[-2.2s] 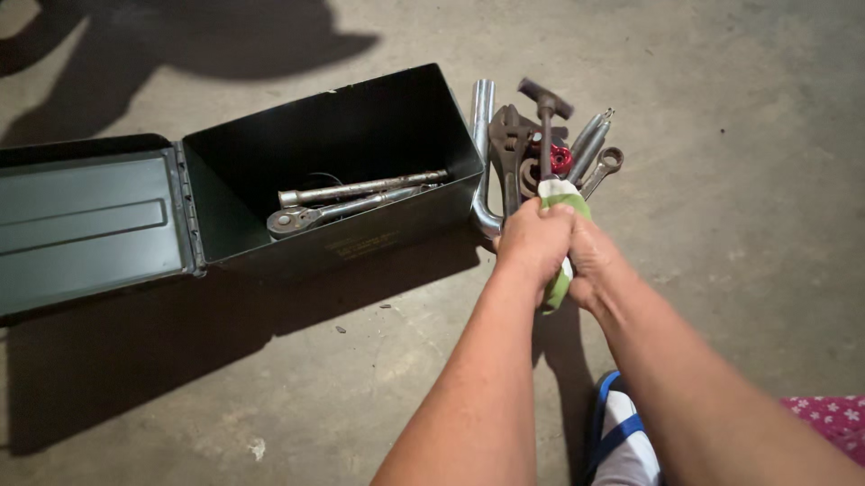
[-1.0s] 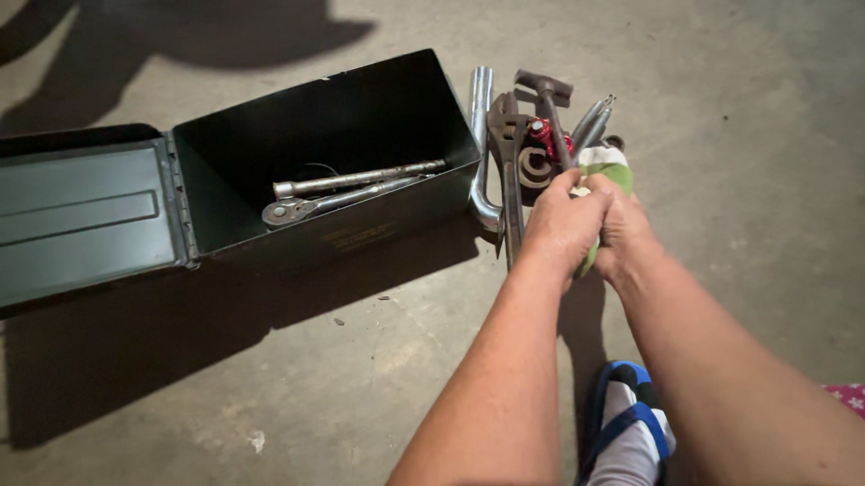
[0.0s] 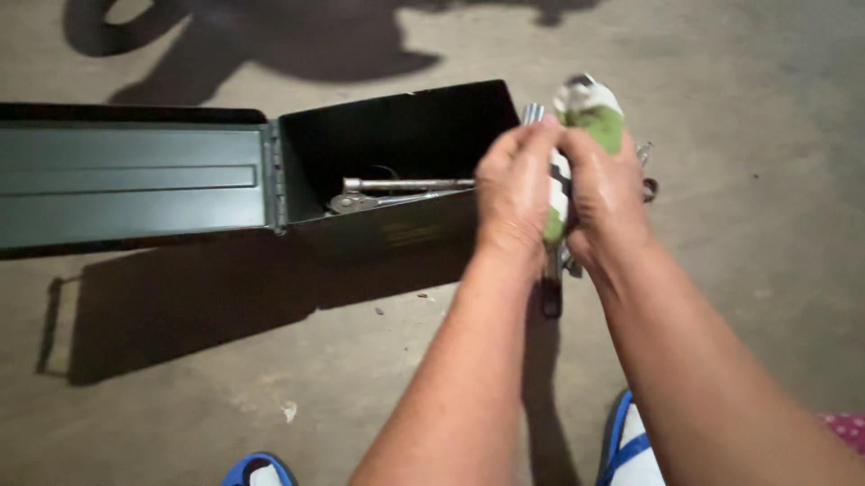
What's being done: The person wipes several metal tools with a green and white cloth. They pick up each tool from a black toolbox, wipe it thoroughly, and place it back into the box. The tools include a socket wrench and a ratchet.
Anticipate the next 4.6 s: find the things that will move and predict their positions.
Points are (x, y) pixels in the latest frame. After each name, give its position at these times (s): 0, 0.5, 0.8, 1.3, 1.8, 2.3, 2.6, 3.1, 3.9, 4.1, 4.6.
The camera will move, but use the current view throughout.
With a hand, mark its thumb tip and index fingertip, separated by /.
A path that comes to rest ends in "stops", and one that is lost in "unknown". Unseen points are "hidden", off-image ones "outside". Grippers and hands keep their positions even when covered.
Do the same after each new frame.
green and white cloth: (581, 142) (433, 148) (417, 154) (415, 157) (409, 157) (408, 157) (409, 155) (417, 150) (502, 121) (464, 124) (557, 104)
long steel socket extension bar: (419, 184) (419, 184) (419, 184) (419, 184) (419, 184) (419, 184) (419, 184) (389, 177) (370, 128) (421, 141) (572, 187)
left hand: (548, 122)/(556, 125) (391, 134)/(403, 133) (397, 163)/(402, 157) (392, 194)/(382, 179) (382, 198)/(380, 187) (361, 195)/(351, 190) (354, 188)/(344, 180) (371, 193)/(367, 180) (353, 130)/(356, 162) (384, 140)/(410, 174) (482, 215)/(500, 263)
right hand: (557, 134)/(569, 116) (422, 139)/(462, 123) (416, 150)/(436, 123) (414, 149)/(437, 120) (410, 151)/(430, 121) (411, 149)/(431, 120) (411, 146)/(432, 118) (419, 140)/(444, 113) (526, 75)/(495, 73) (513, 68)/(471, 64) (550, 35)/(540, 46)

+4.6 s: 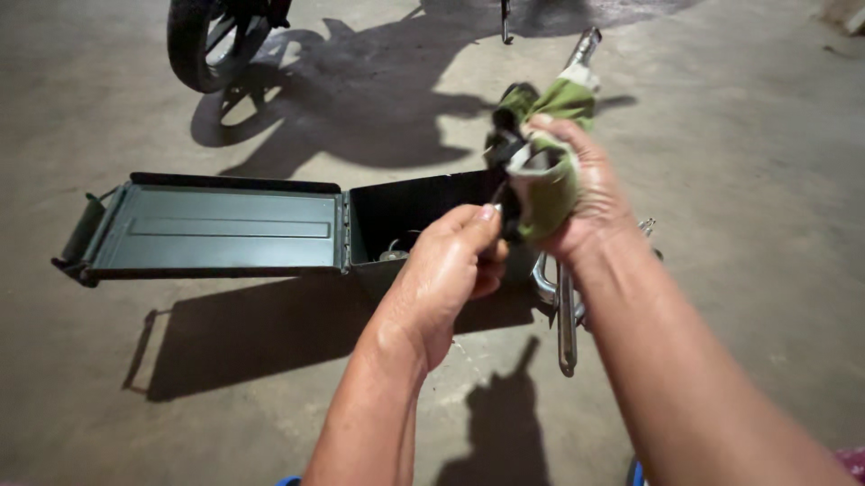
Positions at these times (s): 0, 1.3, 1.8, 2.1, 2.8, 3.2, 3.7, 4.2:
green and white cloth: (543, 151) (595, 88) (581, 123) (527, 159) (564, 132) (597, 119) (534, 194) (531, 153)
long steel socket extension bar: (530, 162) (543, 203) (540, 240) (496, 265) (505, 275) (537, 287) (493, 257) (497, 242)
left hand: (496, 205)/(507, 237) (537, 211)/(553, 221) (521, 203)/(542, 243) (494, 217)/(515, 226) (515, 226)/(527, 256) (534, 213)/(547, 244) (497, 206)/(526, 212) (506, 207)/(514, 205)
right hand: (536, 114)/(533, 120) (596, 43)/(558, 62) (594, 74)/(553, 86) (539, 103)/(507, 125) (569, 99)/(567, 68) (632, 49)/(564, 77) (541, 161)/(510, 162) (515, 114)/(506, 120)

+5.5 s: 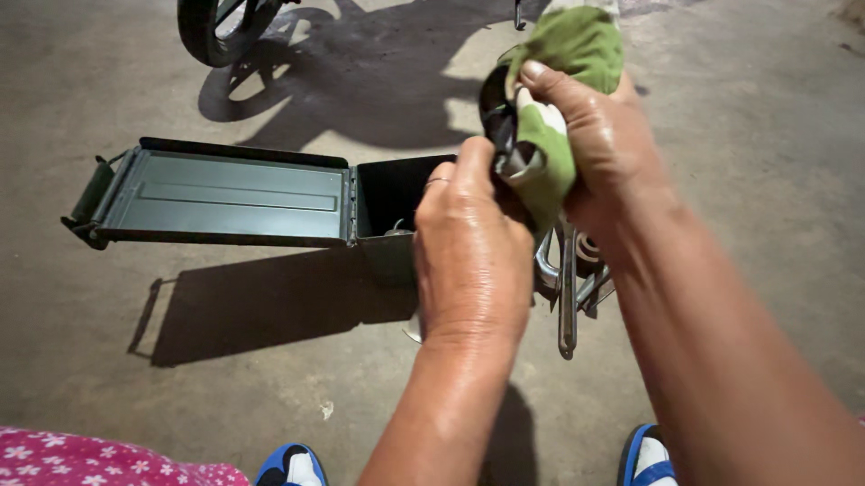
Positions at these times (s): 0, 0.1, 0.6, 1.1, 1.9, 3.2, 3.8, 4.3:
green and white cloth: (547, 115) (549, 112) (580, 130) (520, 171) (538, 155) (497, 254) (506, 288) (473, 252)
long steel socket extension bar: (497, 175) (498, 174) (517, 184) (494, 165) (530, 137) (430, 180) (412, 192) (407, 179)
left hand: (491, 200)/(492, 159) (498, 194)/(496, 156) (528, 174)/(534, 187) (482, 166)/(495, 191) (492, 198)/(515, 221) (366, 71)/(407, 94) (332, 73)/(371, 88) (349, 81)/(379, 103)
right hand: (535, 67)/(548, 59) (537, 69)/(537, 71) (591, 67)/(559, 85) (495, 122)/(488, 128) (523, 126)/(512, 134) (455, 192)/(426, 214) (453, 289)/(425, 260) (412, 221)/(397, 190)

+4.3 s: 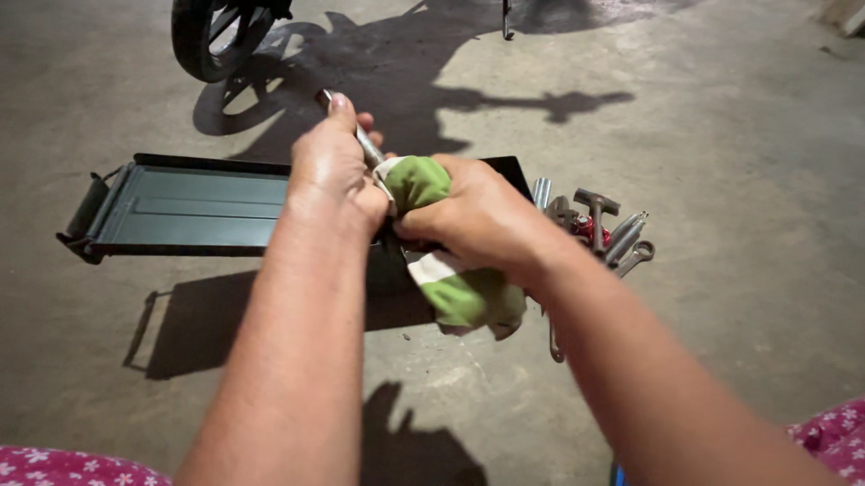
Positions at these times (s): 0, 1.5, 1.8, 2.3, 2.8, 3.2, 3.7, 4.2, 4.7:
green and white cloth: (453, 254) (514, 203) (525, 208) (506, 149) (539, 130) (537, 157) (514, 156) (530, 143) (522, 172)
long steel socket extension bar: (395, 186) (497, 187) (500, 202) (490, 149) (512, 169) (476, 160) (470, 171) (503, 188) (493, 194)
left hand: (336, 96)/(366, 115) (502, 252)/(505, 209) (491, 269)/(478, 208) (472, 228)/(459, 168) (525, 219)/(507, 202) (499, 201)/(481, 196) (488, 210)/(474, 193) (523, 215)/(503, 208) (512, 222)/(500, 214)
right hand: (393, 225)/(380, 197) (493, 167)/(471, 174) (503, 154)/(493, 170) (461, 163)/(501, 102) (526, 90)/(514, 108) (537, 122)/(534, 126) (516, 111)/(518, 95) (520, 115)/(540, 74) (514, 154)/(518, 103)

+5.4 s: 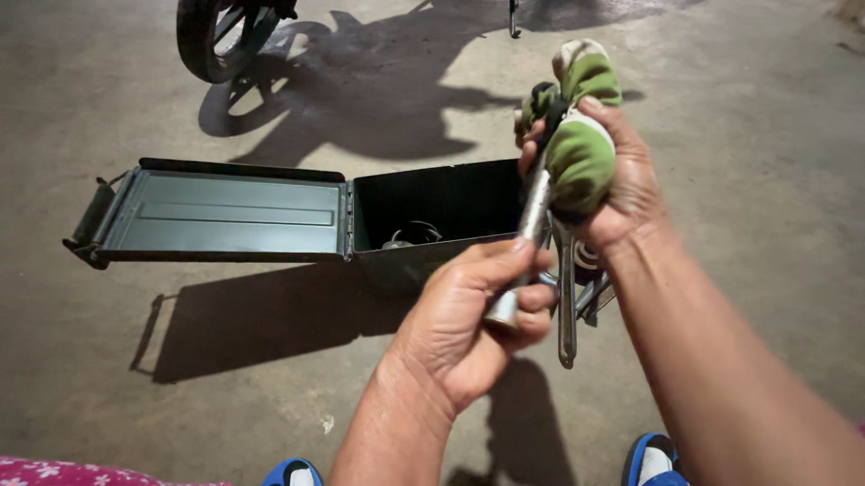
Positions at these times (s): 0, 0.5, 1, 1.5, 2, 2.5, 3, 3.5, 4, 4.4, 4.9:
green and white cloth: (573, 132) (498, 183) (494, 178) (479, 212) (488, 239) (484, 202) (496, 247) (508, 216) (516, 195) (534, 260) (487, 227)
long steel socket extension bar: (538, 200) (487, 129) (458, 118) (408, 149) (355, 166) (348, 174) (357, 151) (374, 151) (370, 145) (358, 133) (409, 111)
left hand: (524, 244)/(527, 248) (407, 173)/(459, 196) (428, 107)/(481, 124) (381, 96)/(430, 118) (275, 125)/(330, 131) (326, 148)/(373, 157) (324, 123)/(363, 142) (321, 119)/(350, 135) (311, 134)/(352, 135) (345, 113)/(377, 132) (404, 80)/(441, 100)
right hand: (587, 95)/(551, 100) (493, 172)/(457, 173) (476, 193)/(481, 133) (453, 210)/(454, 184) (477, 218)/(464, 195) (472, 193)/(494, 159) (461, 184)/(451, 239) (516, 171)/(459, 194) (523, 142)/(481, 166) (502, 228)/(479, 215) (462, 187)/(460, 152)

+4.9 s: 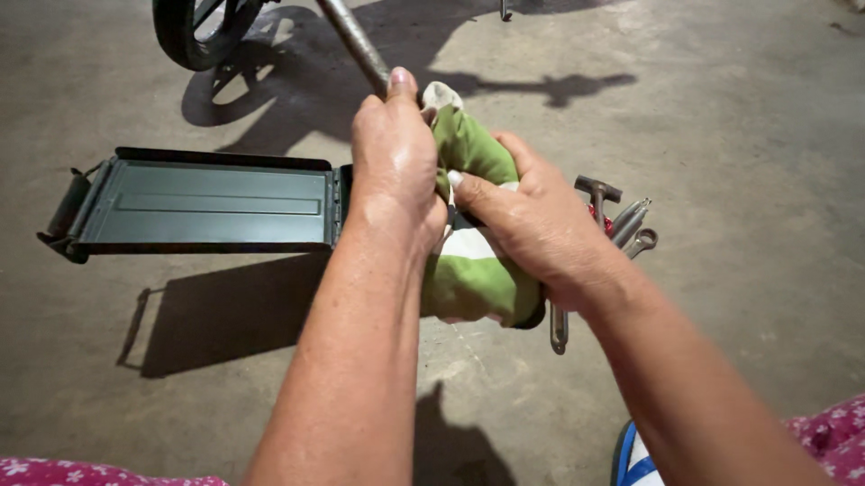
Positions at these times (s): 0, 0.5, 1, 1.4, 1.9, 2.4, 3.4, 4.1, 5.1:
green and white cloth: (476, 219) (504, 228) (497, 138) (524, 121) (498, 156) (522, 145) (516, 137) (460, 178) (480, 192)
long steel socket extension bar: (396, 101) (421, 112) (475, 205) (491, 191) (481, 204) (491, 203) (478, 197) (441, 213) (478, 155)
left hand: (390, 69)/(429, 90) (423, 91)/(458, 117) (477, 136)/(504, 171) (499, 161)/(513, 175) (483, 210)/(496, 190) (497, 204)/(497, 180) (484, 193)/(483, 178) (422, 181)/(426, 166) (444, 187)/(471, 218)
right hand: (449, 178)/(448, 143) (487, 164)/(467, 186) (493, 90)/(508, 81) (516, 74)/(508, 79) (494, 137)/(537, 85) (524, 90)/(512, 85) (508, 82)/(501, 80) (445, 132)/(438, 119) (457, 164)/(459, 159)

